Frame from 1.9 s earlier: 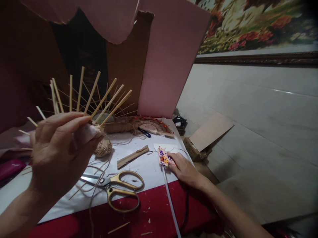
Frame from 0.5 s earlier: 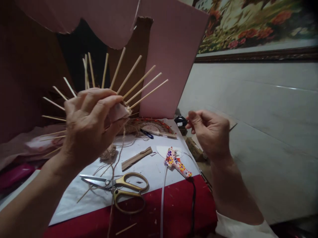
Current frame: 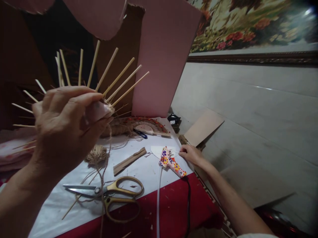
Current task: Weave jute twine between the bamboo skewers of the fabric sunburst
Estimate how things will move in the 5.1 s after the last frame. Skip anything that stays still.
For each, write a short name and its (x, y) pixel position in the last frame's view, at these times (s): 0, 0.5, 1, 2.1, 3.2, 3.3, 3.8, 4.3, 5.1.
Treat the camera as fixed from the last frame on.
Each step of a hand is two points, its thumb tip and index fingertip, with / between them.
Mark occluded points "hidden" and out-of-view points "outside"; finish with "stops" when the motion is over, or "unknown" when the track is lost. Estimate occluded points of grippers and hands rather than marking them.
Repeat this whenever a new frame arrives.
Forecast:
fabric sunburst with bamboo skewers: (88, 106) (84, 106) (85, 105) (83, 104) (89, 109) (92, 113) (101, 116) (108, 120) (108, 120)
floral hot glue gun: (170, 161) (170, 161) (170, 161) (170, 161) (158, 161) (158, 163) (155, 173) stops
jute twine strand: (109, 145) (107, 146) (107, 147) (107, 147) (109, 152) (111, 154) (120, 155) (119, 158) (122, 159)
left hand: (113, 119)/(105, 97) (107, 117)/(101, 96) (107, 117)/(100, 96) (106, 118)/(100, 96) (111, 120)/(104, 101) (115, 121)/(108, 105) (119, 128)/(118, 112) (123, 131)/(123, 115) (121, 135)/(124, 116)
right hand: (181, 153)/(182, 154) (177, 140)/(177, 142) (179, 144)/(179, 147) (199, 122)/(195, 124) (163, 165)/(165, 161) (162, 162)/(164, 152) (136, 131)/(130, 119) (131, 131)/(125, 130) (134, 137)/(127, 128)

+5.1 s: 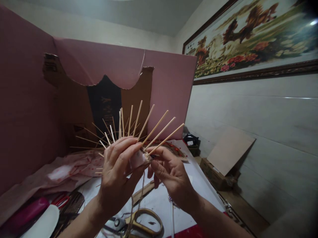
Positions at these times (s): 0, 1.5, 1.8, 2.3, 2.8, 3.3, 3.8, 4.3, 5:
jute twine strand: (143, 183) (149, 182) (149, 182) (149, 182) (150, 184) (151, 184) (157, 189) stops
right hand: (151, 163)/(146, 154) (153, 164)/(152, 168) (152, 167)/(151, 171) (152, 168)/(150, 171) (152, 163)/(150, 167) (152, 162)/(150, 166) (153, 162)/(151, 167) (154, 163)/(154, 168) (154, 161)/(152, 165)

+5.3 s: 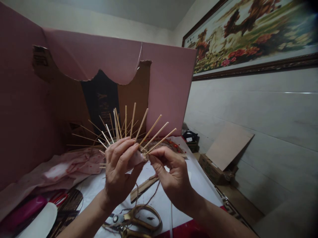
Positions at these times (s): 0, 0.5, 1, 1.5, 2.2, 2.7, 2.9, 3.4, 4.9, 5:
fabric sunburst with bamboo skewers: (129, 147) (129, 148) (128, 148) (129, 149) (128, 149) (128, 149) (129, 149) (130, 147) (121, 144) (122, 144)
floral hot glue gun: hidden hidden (169, 178) (169, 178) (169, 178) (169, 178) (169, 178) (169, 178) (189, 175) (193, 175)
jute twine strand: (157, 187) (157, 188) (146, 177) (148, 179) (148, 179) (148, 179) (149, 179) (148, 177) (140, 176) (140, 176)
left hand: (140, 158)/(141, 145) (142, 160)/(140, 146) (139, 160)/(141, 148) (141, 160)/(142, 148) (141, 160)/(142, 148) (141, 161)/(144, 149) (141, 160)/(143, 147) (142, 158)/(141, 145) (135, 154)/(135, 142) (136, 154)/(136, 143)
right hand: (151, 158)/(150, 163) (152, 160)/(150, 164) (154, 164)/(149, 159) (154, 164)/(149, 162) (155, 164)/(145, 157) (154, 166)/(145, 159) (155, 165)/(148, 158) (155, 162)/(149, 157) (187, 187)/(188, 189) (187, 191)/(195, 207)

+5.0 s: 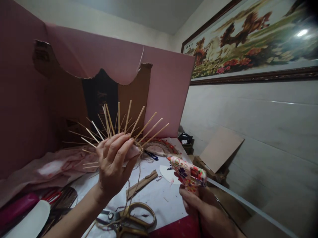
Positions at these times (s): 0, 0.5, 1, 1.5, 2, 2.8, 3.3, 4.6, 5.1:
floral hot glue gun: (188, 174) (174, 177) (176, 179) (176, 181) (176, 182) (176, 183) (176, 183) (171, 181) (171, 184)
jute twine strand: (139, 173) (143, 176) (143, 177) (144, 177) (144, 177) (144, 177) (144, 177) (140, 175) (144, 174)
left hand: (134, 153)/(136, 141) (140, 158)/(142, 149) (140, 158)/(145, 150) (142, 158)/(147, 150) (141, 157)/(146, 153) (141, 158)/(145, 152) (141, 158)/(145, 152) (136, 153)/(136, 140) (139, 156)/(139, 142)
right hand: (182, 189)/(189, 204) (165, 190)/(158, 191) (165, 195)/(165, 198) (166, 199)/(166, 195) (166, 202)/(165, 186) (165, 204)/(165, 182) (168, 201)/(165, 185) (177, 190)/(174, 175) (149, 151)/(145, 151)

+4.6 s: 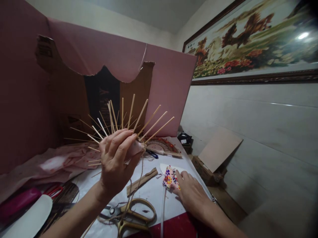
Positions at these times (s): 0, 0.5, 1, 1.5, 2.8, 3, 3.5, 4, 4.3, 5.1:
fabric sunburst with bamboo skewers: (126, 139) (130, 141) (132, 143) (132, 143) (123, 139) (121, 139) (110, 147) (107, 168) (109, 171) (109, 172)
brown cardboard strip: (143, 180) (143, 180) (143, 180) (143, 180) (143, 180) (140, 183) (152, 155) (141, 193) (144, 191) (144, 195)
jute twine strand: (142, 171) (146, 170) (148, 169) (149, 171) (141, 167) (138, 167) (136, 173) (138, 190) (141, 187) (141, 192)
left hand: (138, 149)/(139, 136) (141, 153)/(141, 139) (142, 154)/(144, 141) (142, 156)/(144, 142) (136, 147)/(135, 131) (135, 146)/(133, 130) (126, 153)/(122, 142) (120, 177)/(121, 167) (122, 179)/(125, 170) (123, 181)/(127, 171)
right hand: (176, 187)/(174, 172) (151, 147)/(147, 148) (150, 152)/(150, 151) (152, 155)/(151, 151) (147, 163)/(146, 165) (141, 184)/(139, 179) (153, 154)/(151, 152) (145, 180)/(144, 176) (147, 178)/(144, 175) (146, 182)/(145, 179)

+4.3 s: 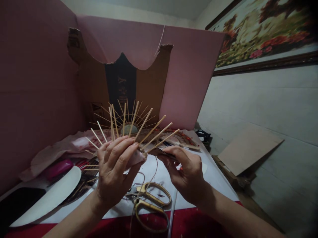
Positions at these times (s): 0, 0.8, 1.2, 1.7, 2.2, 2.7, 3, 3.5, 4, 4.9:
fabric sunburst with bamboo skewers: (126, 147) (126, 147) (126, 147) (127, 147) (127, 147) (127, 147) (127, 147) (127, 147) (121, 142) (95, 133)
brown cardboard strip: (164, 154) (164, 157) (164, 159) (164, 160) (164, 161) (163, 162) (163, 161) (165, 160) (167, 159) (162, 165)
jute twine strand: (157, 167) (156, 171) (157, 171) (156, 172) (156, 172) (156, 172) (156, 172) (157, 171) (152, 166) (134, 168)
left hand: (138, 158)/(141, 147) (139, 159)/(143, 147) (139, 159)/(142, 147) (138, 160)/(143, 148) (138, 159)/(143, 148) (138, 159)/(143, 148) (138, 159)/(143, 149) (138, 159)/(142, 147) (133, 152)/(138, 141) (119, 144)/(117, 129)
right hand: (162, 159)/(160, 155) (161, 162)/(161, 159) (162, 164)/(161, 163) (165, 163)/(161, 164) (166, 165)/(160, 163) (166, 165)/(161, 161) (166, 165)/(161, 162) (167, 164)/(164, 162) (161, 157)/(163, 158) (152, 145)/(148, 146)

